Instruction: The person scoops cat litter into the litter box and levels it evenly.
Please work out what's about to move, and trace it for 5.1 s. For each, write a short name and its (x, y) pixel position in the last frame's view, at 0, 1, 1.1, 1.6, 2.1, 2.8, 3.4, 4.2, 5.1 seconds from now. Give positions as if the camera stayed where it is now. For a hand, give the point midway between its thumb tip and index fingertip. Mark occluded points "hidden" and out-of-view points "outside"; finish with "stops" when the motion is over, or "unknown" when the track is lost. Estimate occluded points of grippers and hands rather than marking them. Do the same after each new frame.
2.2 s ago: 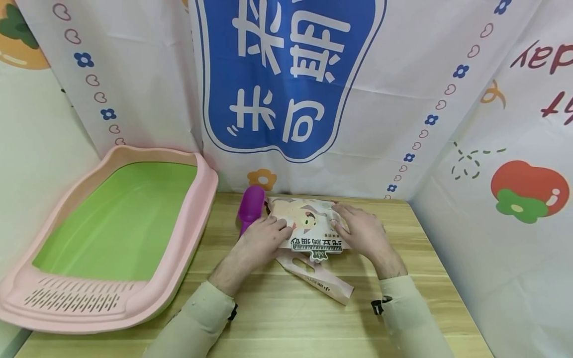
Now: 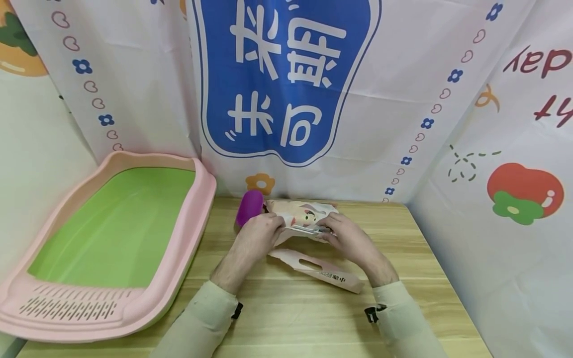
white and green bag clip: (310, 230) (308, 224) (309, 225) (321, 214) (329, 210) (350, 208) (360, 208) (365, 213) (365, 218)
right hand: (310, 232) (311, 226) (313, 225) (323, 215) (332, 210) (348, 208) (357, 208) (364, 214) (358, 222)

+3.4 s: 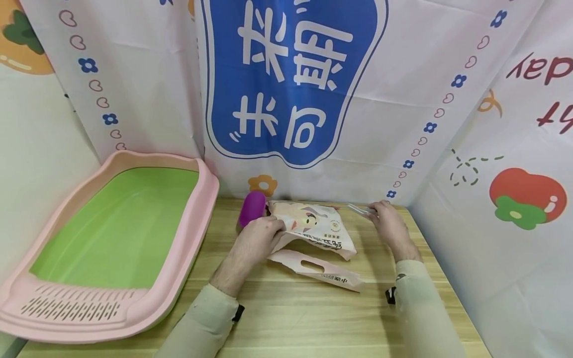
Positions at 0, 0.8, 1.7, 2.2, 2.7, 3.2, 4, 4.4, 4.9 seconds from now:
white and green bag clip: (363, 211) (368, 215) (367, 221) (365, 219) (363, 217) (371, 222) (387, 231) stops
left hand: (277, 233) (278, 234) (277, 233) (277, 233) (277, 232) (278, 226) (279, 212) (280, 204) (281, 205)
right hand: (360, 211) (366, 216) (360, 225) (357, 222) (347, 218) (339, 217) (327, 219) (327, 226) (329, 220)

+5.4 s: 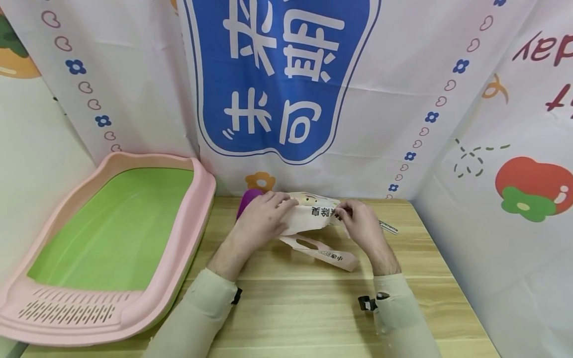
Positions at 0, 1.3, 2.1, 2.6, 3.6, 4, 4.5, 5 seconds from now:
left hand: (285, 212) (287, 209) (286, 207) (287, 207) (299, 221) (282, 220) (290, 209) (293, 205)
right hand: (328, 211) (327, 215) (316, 223) (318, 219) (321, 197) (323, 197) stops

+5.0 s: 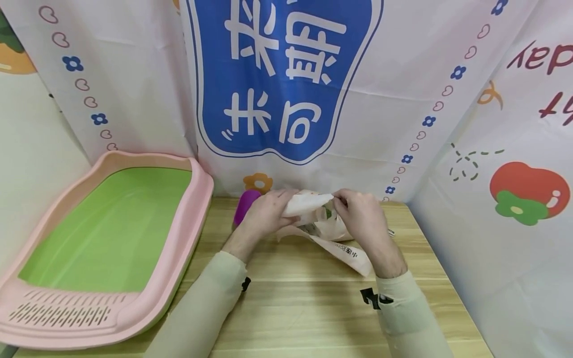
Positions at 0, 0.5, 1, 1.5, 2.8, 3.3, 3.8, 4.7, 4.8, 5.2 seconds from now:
printed cat litter bag: (319, 218) (325, 220) (327, 222) (328, 220) (327, 212) (335, 210) (346, 209) (330, 215) (328, 215) (338, 209)
left hand: (291, 206) (303, 217) (307, 219) (306, 226) (295, 209) unknown
right hand: (326, 199) (326, 194) (321, 186) (313, 183) (337, 172) (351, 169) (367, 162) (352, 174) (353, 174) (369, 166)

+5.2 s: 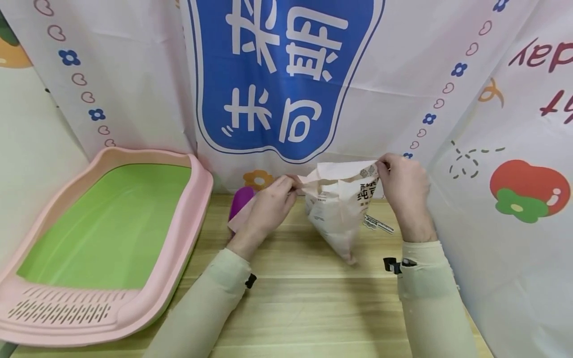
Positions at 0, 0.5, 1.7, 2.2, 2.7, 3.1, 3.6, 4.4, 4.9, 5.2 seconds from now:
printed cat litter bag: (338, 207) (343, 217) (320, 218) (310, 222) stops
purple plastic scoop: (241, 205) (241, 205) (241, 205) (241, 205) (241, 205) (241, 205) (246, 217) (243, 200) (243, 177) (249, 174)
left hand: (291, 188) (300, 210) (283, 240) (276, 248) (253, 217) (232, 226) (230, 239) (226, 225) (223, 203) (217, 192)
right hand: (370, 163) (350, 176) (324, 183) (308, 194) (308, 192) stops

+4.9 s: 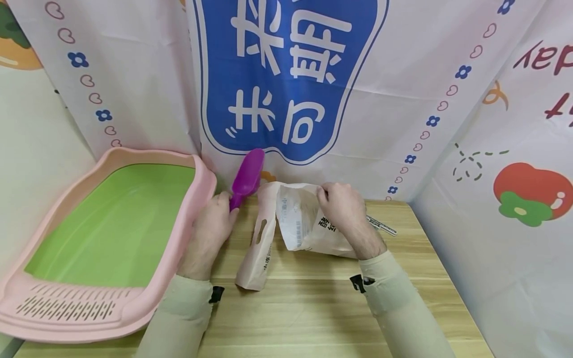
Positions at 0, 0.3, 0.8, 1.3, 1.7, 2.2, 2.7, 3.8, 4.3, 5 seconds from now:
purple plastic scoop: (247, 179) (254, 176) (269, 190) (279, 205) (288, 210) (292, 223) (298, 223) (303, 227) (308, 224) (310, 220)
left hand: (226, 203) (221, 193) (224, 193) (235, 200) (250, 203) (265, 218) (269, 220) (284, 228) (291, 229) (295, 224)

